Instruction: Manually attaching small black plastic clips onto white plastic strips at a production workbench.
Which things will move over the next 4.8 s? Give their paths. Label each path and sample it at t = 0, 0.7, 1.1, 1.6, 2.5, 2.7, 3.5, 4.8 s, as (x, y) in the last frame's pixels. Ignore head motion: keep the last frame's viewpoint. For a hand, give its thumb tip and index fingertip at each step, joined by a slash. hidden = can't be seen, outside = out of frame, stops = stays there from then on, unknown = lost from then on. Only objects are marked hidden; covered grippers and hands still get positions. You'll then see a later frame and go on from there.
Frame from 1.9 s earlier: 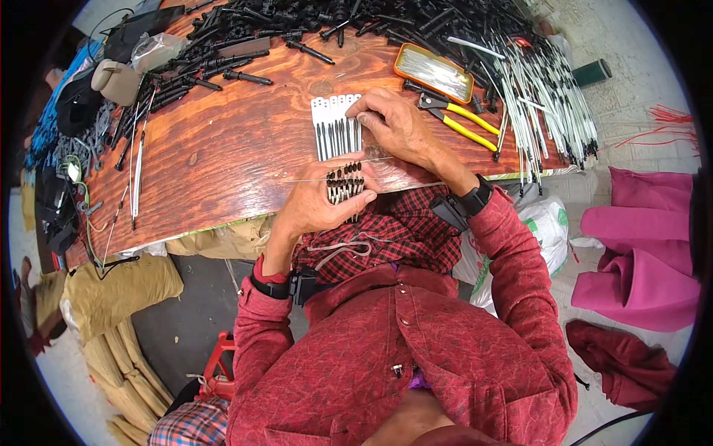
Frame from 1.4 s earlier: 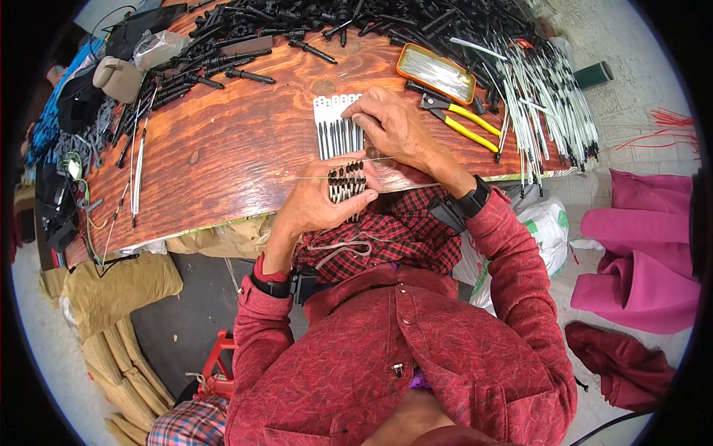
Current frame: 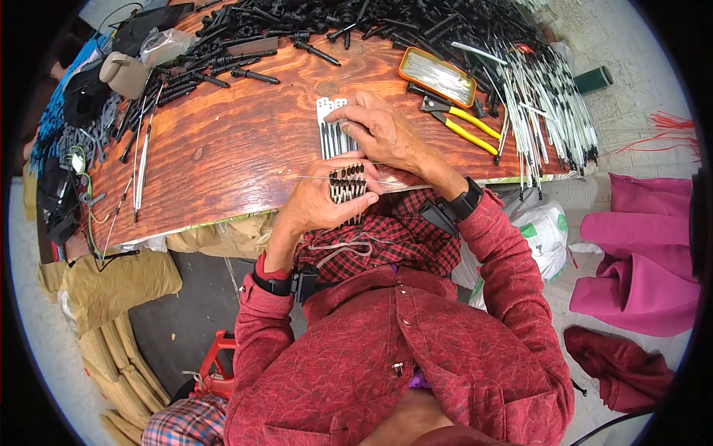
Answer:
left hand: (373, 201)/(376, 193) (382, 214)/(385, 202) (380, 211)/(382, 199) (384, 211)/(386, 199) (379, 216)/(386, 200) (380, 216)/(385, 200) (390, 217)/(393, 204) (390, 209)/(387, 199)
right hand: (346, 127)/(337, 121) (343, 141)/(349, 133) (340, 138)/(344, 131) (343, 133)/(348, 126) (336, 131)/(338, 128) (337, 130)/(339, 128) (339, 135)/(331, 135) (373, 127)/(371, 121)

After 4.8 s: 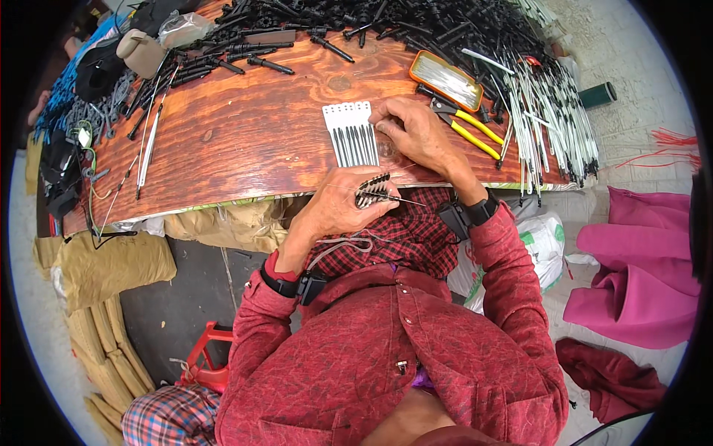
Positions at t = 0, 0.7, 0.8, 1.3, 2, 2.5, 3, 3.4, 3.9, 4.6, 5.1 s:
bundle of white strips with black tips: (359, 162) (360, 161) (359, 161) (359, 162) (378, 213) (381, 254) (381, 237) (383, 231) (376, 236) (375, 205) (397, 187)
left hand: (393, 203)/(390, 193) (386, 215)/(394, 201) (384, 217)/(392, 202) (391, 213)/(393, 203) (409, 255)/(410, 245) (404, 252)/(403, 245) (395, 237)/(383, 202) (369, 237)/(355, 192) (399, 205)/(398, 196) (372, 119)/(386, 138) (262, 74)/(265, 55)
right hand: (381, 124)/(379, 118) (358, 121)/(339, 118) (353, 121)/(313, 121) (356, 122)/(321, 116) (361, 188)/(343, 186) (414, 230)/(371, 210) (382, 223)/(352, 214) (385, 209)/(360, 214) (364, 216)/(347, 201) (362, 154)/(343, 168) (397, 134)/(373, 147)

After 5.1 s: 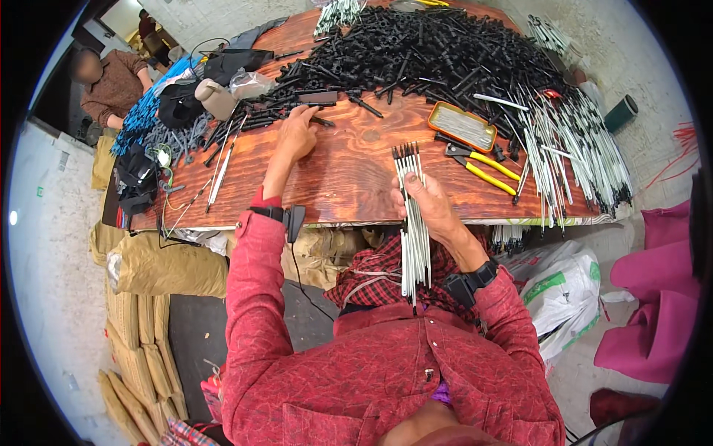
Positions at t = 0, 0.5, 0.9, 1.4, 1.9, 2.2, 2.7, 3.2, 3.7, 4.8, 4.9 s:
bundle of white strips with black tips: (413, 220) (415, 232) (427, 229) (441, 227) (442, 223) (442, 223) (440, 226) (440, 226) (441, 240) (438, 251) (439, 251)
long black plastic shaft: (319, 120) (349, 139) (353, 119) (357, 119) stops
short black plastic collar: hidden hidden hidden hidden hidden hidden (360, 66) (352, 76) (390, 155) (403, 190) (404, 191)
left hand: (316, 126)/(319, 110) (347, 135)/(349, 135) (349, 113)/(340, 95) (407, 71)/(410, 58) (371, 61)/(373, 52) (365, 81)/(364, 68) (369, 69)/(360, 62) (365, 80)/(349, 72) (381, 145)/(395, 136) (396, 201)/(405, 171) (395, 200)/(405, 171)
right hand: (411, 173)/(395, 186) (409, 186)/(392, 199) (423, 186)/(404, 197) (437, 189)/(419, 198) (439, 190)/(418, 200) (439, 192)/(418, 199) (435, 192)/(417, 199) (435, 188)/(417, 195) (444, 193)/(418, 204) (440, 208)/(414, 218) (441, 207)/(415, 217)

